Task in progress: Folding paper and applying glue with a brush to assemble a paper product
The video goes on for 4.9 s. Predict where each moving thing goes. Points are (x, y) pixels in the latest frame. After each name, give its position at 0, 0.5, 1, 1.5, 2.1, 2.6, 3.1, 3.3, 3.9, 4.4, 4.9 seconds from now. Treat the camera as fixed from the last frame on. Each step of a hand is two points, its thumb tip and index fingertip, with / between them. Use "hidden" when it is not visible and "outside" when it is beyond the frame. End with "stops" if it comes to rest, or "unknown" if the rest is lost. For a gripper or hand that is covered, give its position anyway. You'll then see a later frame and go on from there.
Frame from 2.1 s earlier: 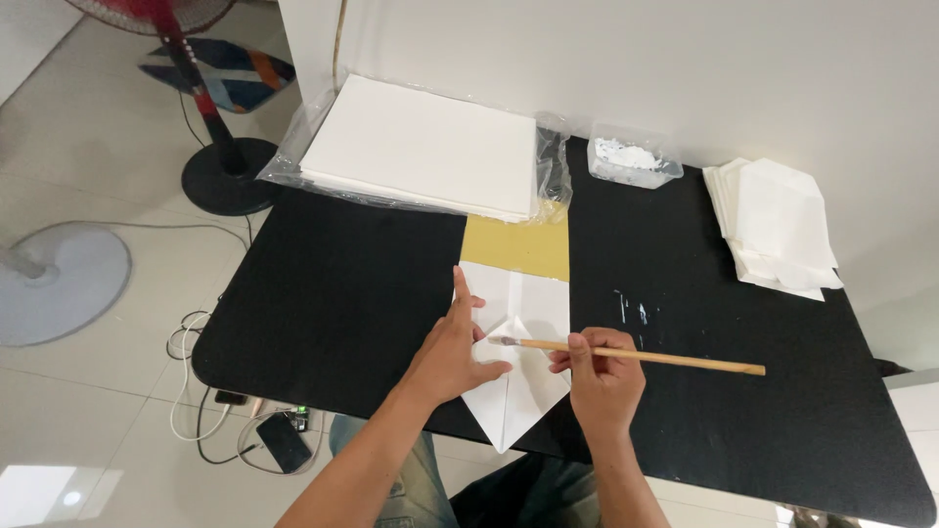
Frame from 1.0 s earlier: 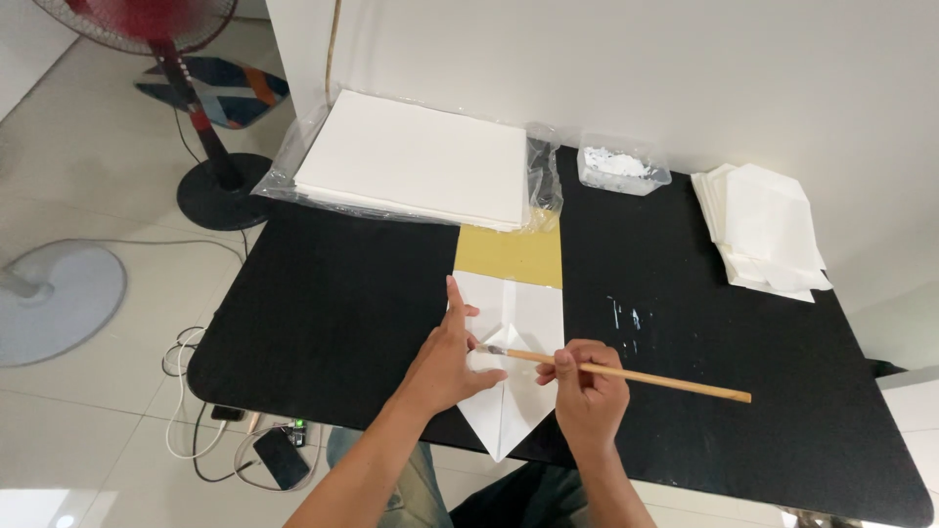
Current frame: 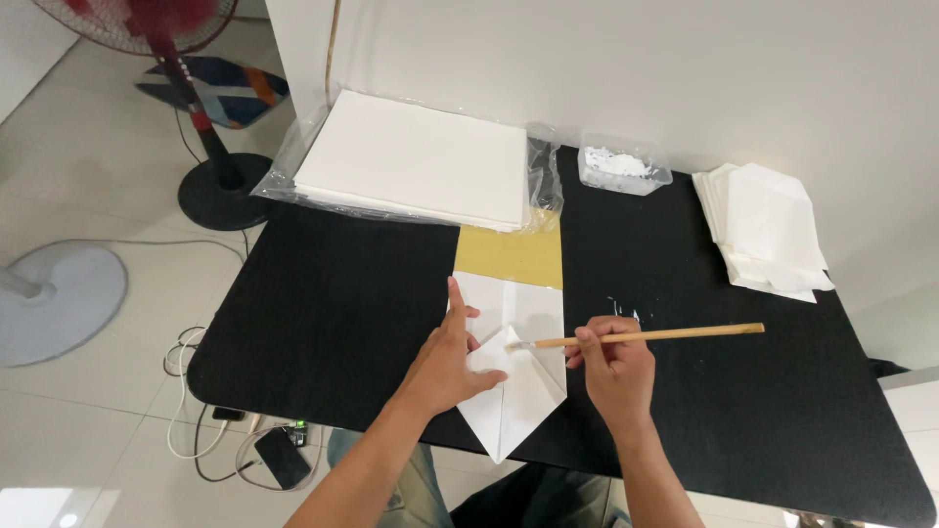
wooden-handled glue brush: (637, 336) (645, 378) (658, 398) (654, 389) (650, 386) (644, 384) (668, 384) (655, 384) (653, 379) (641, 374) (636, 363)
right hand: (587, 325)/(597, 337) (591, 340)/(607, 365) (597, 359)/(613, 385) (592, 351)/(610, 378) (590, 358)/(603, 360) (587, 355)/(602, 370) (608, 354)/(623, 372) (597, 357)/(612, 371) (596, 352)/(609, 365) (593, 342)/(606, 360) (587, 333)/(601, 350)

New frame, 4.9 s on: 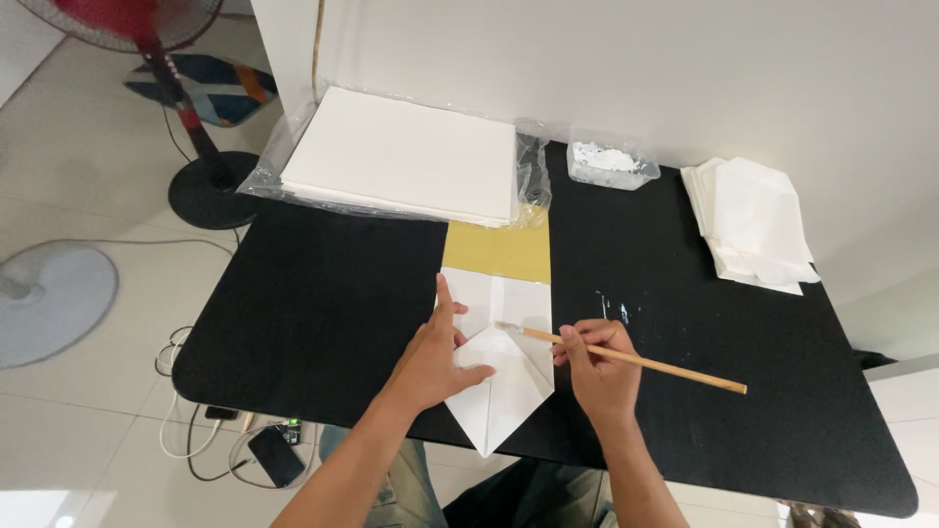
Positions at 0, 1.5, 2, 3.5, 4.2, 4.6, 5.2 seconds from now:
wooden-handled glue brush: (622, 356) (610, 377) (603, 377) (625, 378) (654, 370) (643, 355) (676, 173)
right hand: (574, 327)/(588, 343) (561, 351)/(576, 366) (552, 351)/(566, 367) (577, 346)/(590, 363) (613, 336)/(624, 356) (601, 331)/(612, 348) (654, 169)/(662, 166)

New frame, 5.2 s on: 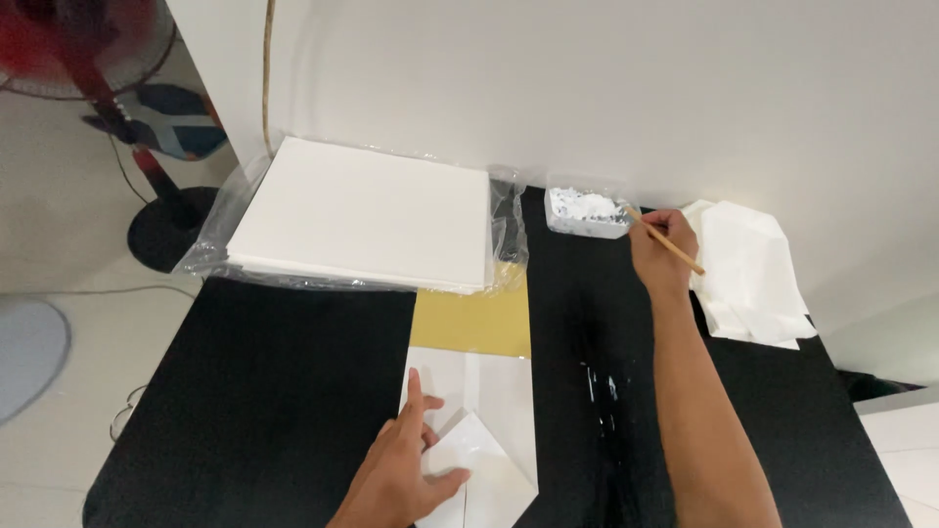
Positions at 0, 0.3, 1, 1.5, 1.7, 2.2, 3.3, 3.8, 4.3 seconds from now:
wooden-handled glue brush: (660, 238) (642, 233) (635, 250) stops
left hand: (467, 475)/(407, 369) (464, 470)/(406, 369) (453, 467)/(416, 368) (442, 462)/(420, 369) (438, 457)/(423, 368) (437, 472)/(431, 378) (457, 522)/(473, 461) outside/(458, 486) outside/(455, 497)
right hand: (636, 227)/(645, 224) (624, 228)/(627, 227) (584, 391)/(598, 358) (489, 468)/(494, 419) (487, 467)/(494, 426) (488, 469)/(484, 439) (493, 496)/(476, 474) (504, 516)/(467, 476) outside/(463, 496)

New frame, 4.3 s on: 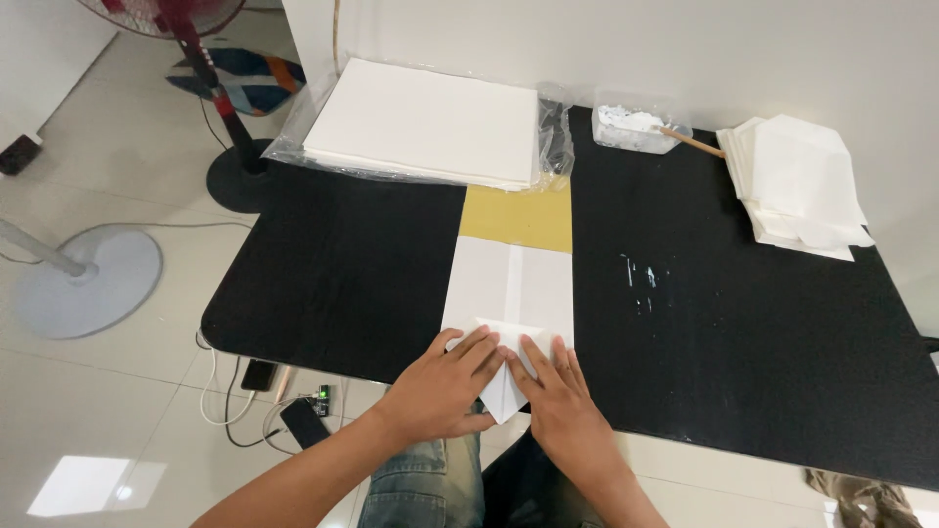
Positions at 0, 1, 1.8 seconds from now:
left hand: (496, 421)/(503, 352) (479, 408)/(496, 398) (476, 397)/(490, 381)
right hand: (540, 395)/(509, 358) (523, 417)/(516, 387) (532, 414)/(524, 400)

